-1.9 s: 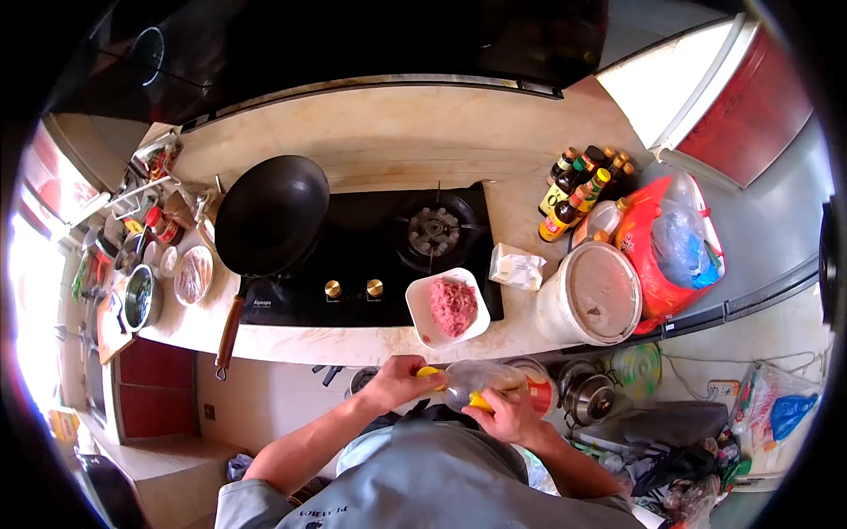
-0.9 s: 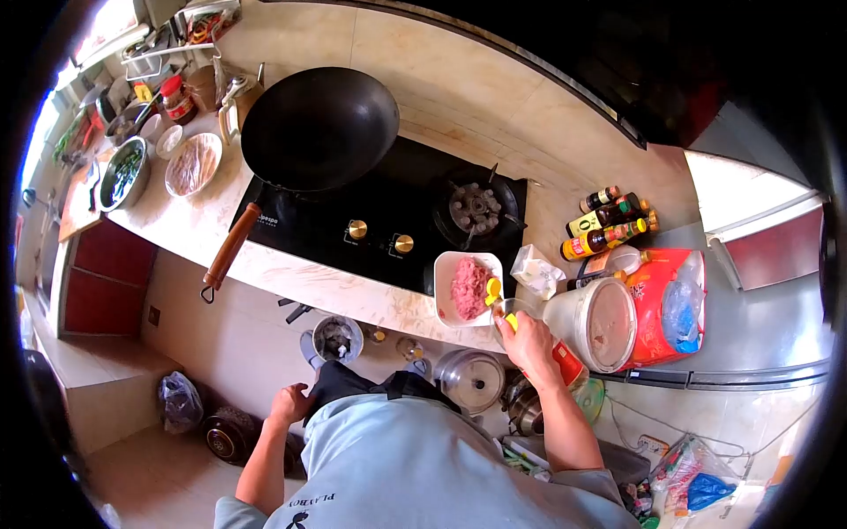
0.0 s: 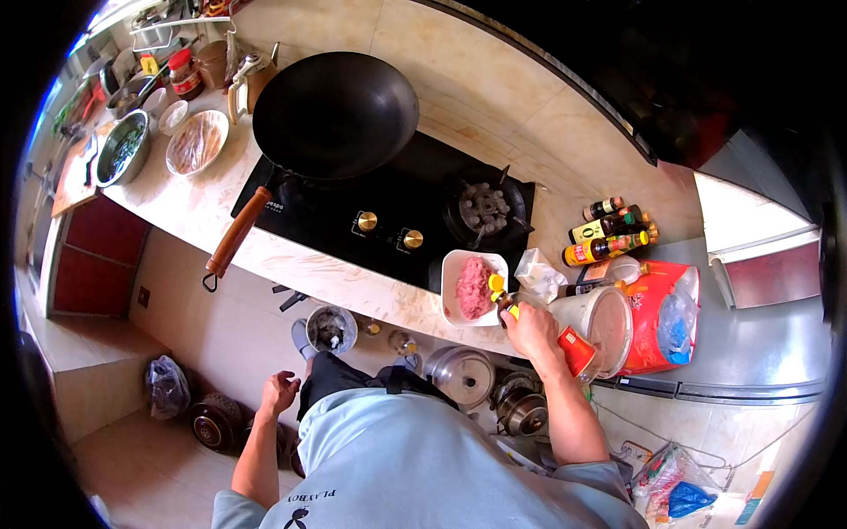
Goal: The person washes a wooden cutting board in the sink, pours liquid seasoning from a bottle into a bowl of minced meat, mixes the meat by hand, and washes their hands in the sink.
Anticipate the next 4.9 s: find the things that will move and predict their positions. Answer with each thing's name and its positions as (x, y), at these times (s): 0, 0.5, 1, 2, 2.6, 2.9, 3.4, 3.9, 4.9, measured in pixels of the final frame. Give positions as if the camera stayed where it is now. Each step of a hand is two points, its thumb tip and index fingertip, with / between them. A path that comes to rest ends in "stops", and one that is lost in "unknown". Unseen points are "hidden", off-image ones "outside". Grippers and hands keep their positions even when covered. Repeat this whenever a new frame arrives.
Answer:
clear oil bottle with yellow cap and red label: (561, 340) (564, 336) (568, 325) (553, 351) (533, 351) (553, 312) (576, 207) (577, 214) (577, 214)
slim glass bottle with orange cap: (586, 287) (586, 287) (586, 287) hidden hidden hidden hidden (582, 275) (478, 316)
left hand: (297, 380)/(293, 377) (297, 378)/(293, 373) (298, 380)/(294, 377) (449, 314)/(456, 292) (558, 327)/(560, 293) (578, 301)/(574, 255) (347, 375)/(346, 365) (345, 368)/(343, 359) (533, 342)/(559, 303)
right hand: (505, 314)/(519, 316) (502, 315)/(517, 314) (501, 307)/(516, 307) (510, 320)/(524, 325) (545, 347)/(542, 354) (575, 313)/(570, 324) (587, 210)/(588, 214) (620, 265)/(625, 269) (601, 345)/(617, 320)

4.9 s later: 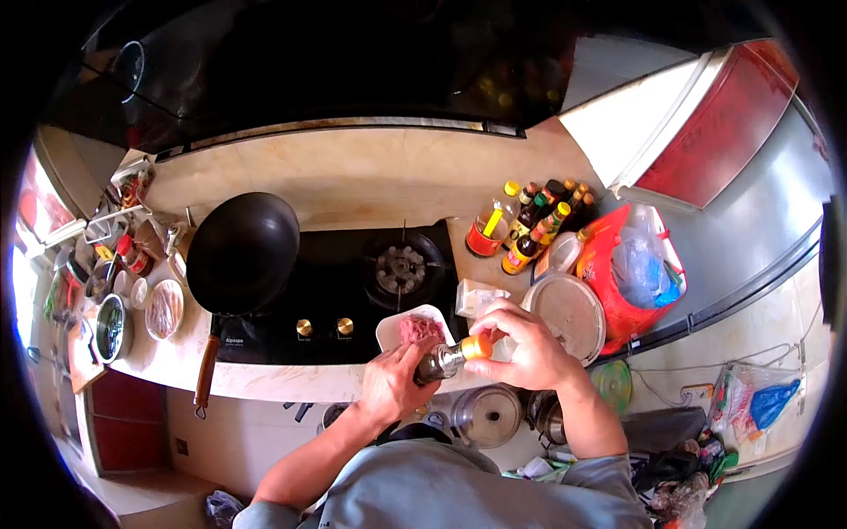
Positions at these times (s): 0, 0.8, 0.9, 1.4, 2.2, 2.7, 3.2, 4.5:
slim glass bottle with orange cap: (441, 362) (403, 397) (403, 402) (415, 401) (430, 393) (425, 382) (418, 363) (407, 369)
left hand: (435, 379)/(434, 338) (402, 410)/(410, 376) (401, 415)/(409, 384) (422, 419)/(414, 400) (452, 371)/(456, 381) (435, 346)/(451, 358) (430, 325)/(460, 331) (425, 386)/(414, 376)
right hand: (472, 364)/(479, 333) (459, 391)/(453, 382) (456, 395)/(447, 389) (437, 372)/(436, 361) (438, 339)/(443, 342) (429, 328)/(434, 331) (425, 315)/(428, 318) (436, 331)/(440, 319)

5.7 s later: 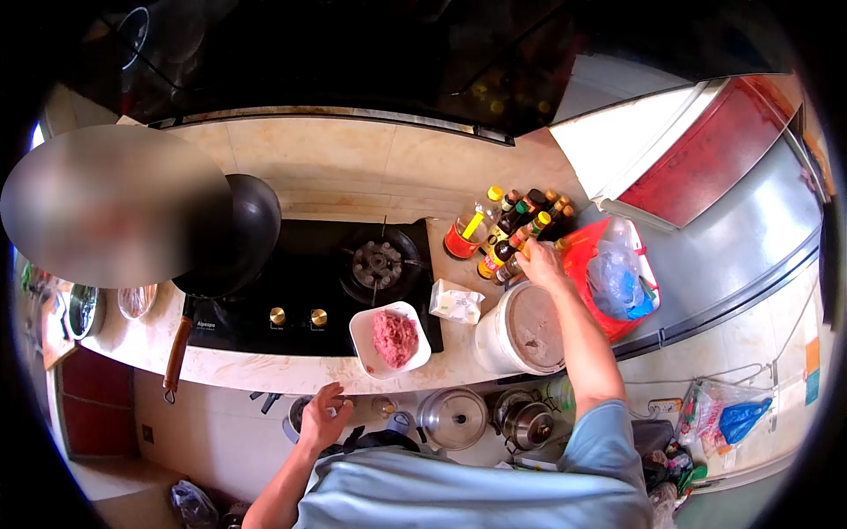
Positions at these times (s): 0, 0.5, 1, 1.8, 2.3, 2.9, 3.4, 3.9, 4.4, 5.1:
slim glass bottle with orange cap: (516, 264) (507, 276) (503, 279) (503, 279) (503, 279) (503, 279) (503, 279) (503, 279) hidden hidden
brown cooking wine bottle with yellow label: (498, 255) (498, 255) (492, 254) (393, 369) (351, 395) (359, 404) (295, 409) (268, 438) (203, 513) (80, 452)
left hand: (349, 408)/(337, 386) (335, 425)/(328, 413) (322, 426)/(316, 414) (405, 405)/(389, 340) (357, 421)/(346, 369) (366, 455)/(366, 415) (259, 451)/(303, 429) (249, 482)/(271, 445) outside/(206, 497) unknown
right hand: (517, 254)/(527, 249) (515, 241)/(533, 244) (503, 236)/(511, 233) (450, 376)/(419, 329) (424, 386)/(397, 383) (375, 350)/(362, 315) (277, 331)/(267, 303) (218, 391)/(217, 364) (117, 471)/(128, 472) unknown

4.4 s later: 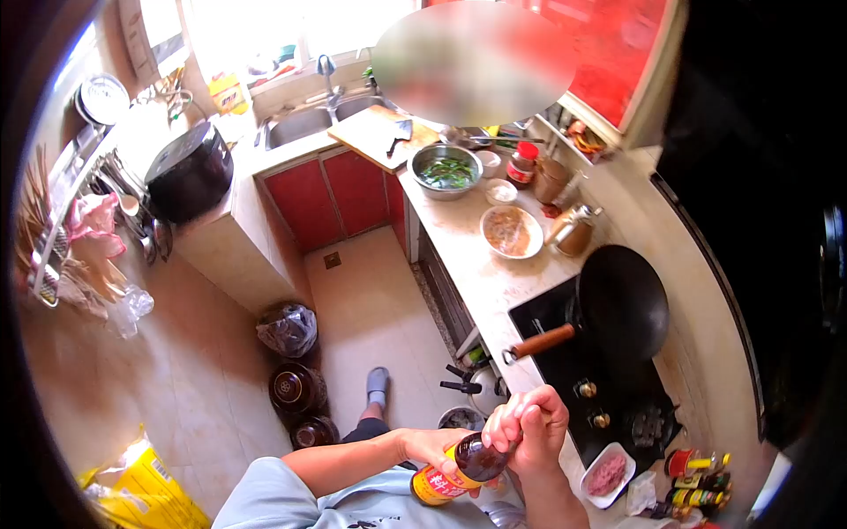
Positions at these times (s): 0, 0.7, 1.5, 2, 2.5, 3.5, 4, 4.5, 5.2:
brown cooking wine bottle with yellow label: (463, 467) (299, 193) (340, 108) (342, 101) (342, 99) (342, 98) (341, 101) (340, 108) (334, 99)
cleaver with dark handle: (400, 135) (400, 135) (404, 115) (325, 72) (325, 69) (328, 67) (327, 68) (326, 75) (366, 79)
left hand: (448, 471)/(498, 469) (299, 200)/(306, 182) (343, 109)/(345, 99) (343, 97)/(349, 96) (342, 97)/(351, 93) (343, 98)/(351, 90) (341, 101)/(349, 91) (342, 104)/(349, 103) (337, 99)/(343, 90)
right hand: (534, 413)/(521, 414) (354, 144)/(357, 153) (395, 119)/(404, 118) (345, 70)/(350, 64) (347, 71)/(348, 64) (346, 69)/(347, 64) (345, 71)/(347, 65) (350, 74)/(351, 67) (368, 77)/(372, 76)

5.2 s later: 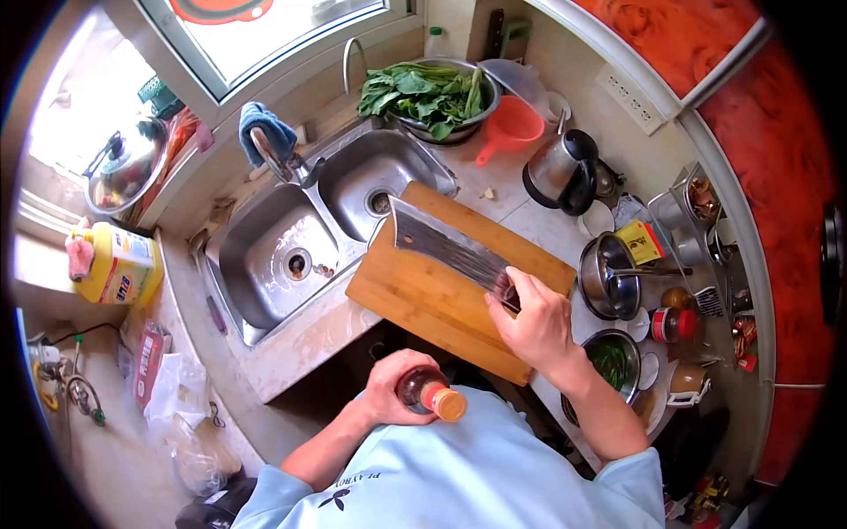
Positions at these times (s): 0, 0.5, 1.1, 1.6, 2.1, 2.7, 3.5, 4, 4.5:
brown cooking wine bottle with yellow label: (421, 389) (379, 365) (401, 389) (409, 398) (405, 389) (401, 371) (429, 352) (433, 366) (402, 330)
cleaver with dark handle: (457, 251) (480, 277) stops
torn plastic seal strip: hidden hidden hidden hidden hidden (441, 432) (468, 342) (491, 342) (486, 389)
left hand: (442, 408)/(438, 369) (388, 360)/(374, 333) (417, 402)/(413, 359) (418, 403)/(419, 368) (418, 384)/(406, 358) (434, 389)/(399, 342) (447, 361)/(424, 329) (441, 379)/(430, 340) (420, 355)/(408, 316)
right hand: (493, 299)/(507, 291) (490, 309)/(507, 300) (464, 428)/(456, 415) (483, 441)/(491, 437) (478, 430)/(473, 435) (468, 448)/(464, 445) (466, 348)/(489, 367) (487, 320)/(498, 330) (486, 349)/(503, 375)

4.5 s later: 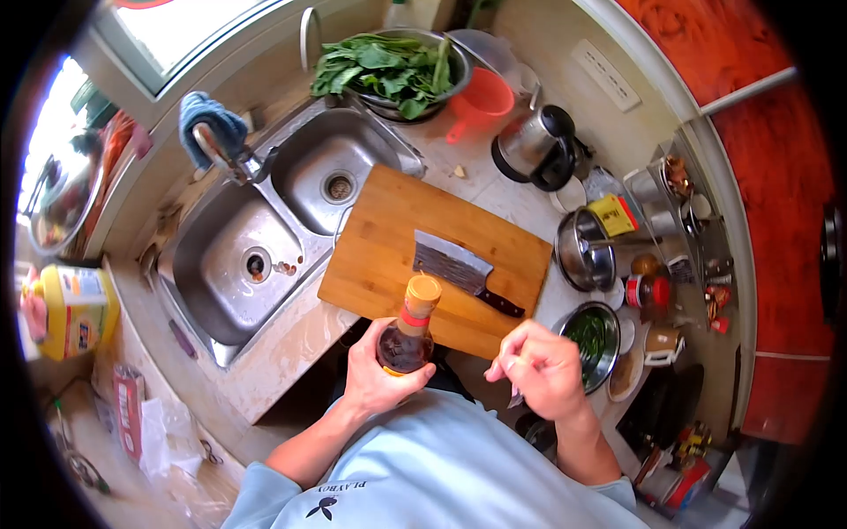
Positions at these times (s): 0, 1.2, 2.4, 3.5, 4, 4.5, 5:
brown cooking wine bottle with yellow label: (406, 344) (588, 449) outside (623, 511) (598, 508) (605, 497) (635, 513)
torn plastic seal strip: (515, 398) (640, 462) hidden (607, 514) hidden hidden hidden
left hand: (433, 369)/(409, 327) (580, 475)/(591, 450) outside/(605, 528) (623, 519)/(618, 512) (595, 517)/(598, 503) (601, 505)/(607, 491) (622, 516)/(636, 506)
right hand: (508, 358)/(529, 381) (635, 453)/(642, 450) outside (610, 513)/(608, 512) (564, 465)/(562, 468) (566, 465)/(564, 464) (638, 524)/(646, 519)

